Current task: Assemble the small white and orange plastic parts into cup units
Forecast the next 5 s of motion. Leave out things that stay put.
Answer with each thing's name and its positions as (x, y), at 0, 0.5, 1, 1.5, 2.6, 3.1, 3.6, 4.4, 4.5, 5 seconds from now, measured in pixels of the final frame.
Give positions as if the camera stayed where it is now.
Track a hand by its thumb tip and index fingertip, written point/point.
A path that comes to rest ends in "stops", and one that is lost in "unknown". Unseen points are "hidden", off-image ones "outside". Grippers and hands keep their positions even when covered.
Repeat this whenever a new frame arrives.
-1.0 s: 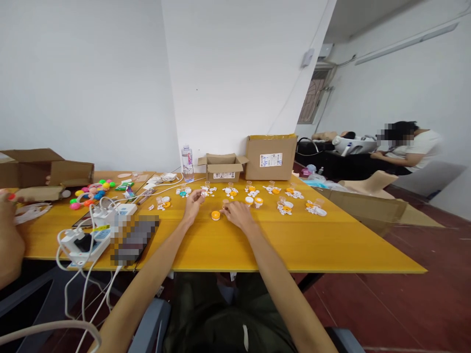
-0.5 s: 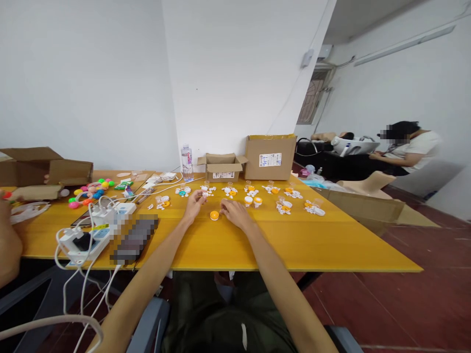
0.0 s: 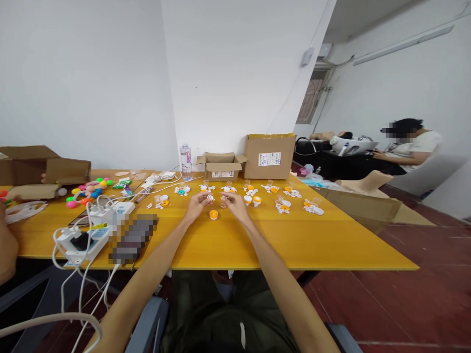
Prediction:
left hand: (212, 200)/(212, 196) (215, 204)/(216, 199) (216, 205)/(215, 201) (216, 205)/(215, 202) (217, 205)/(215, 205) (217, 204)/(216, 202) stops
right hand: (221, 199)/(217, 196) (216, 203)/(214, 200) stops

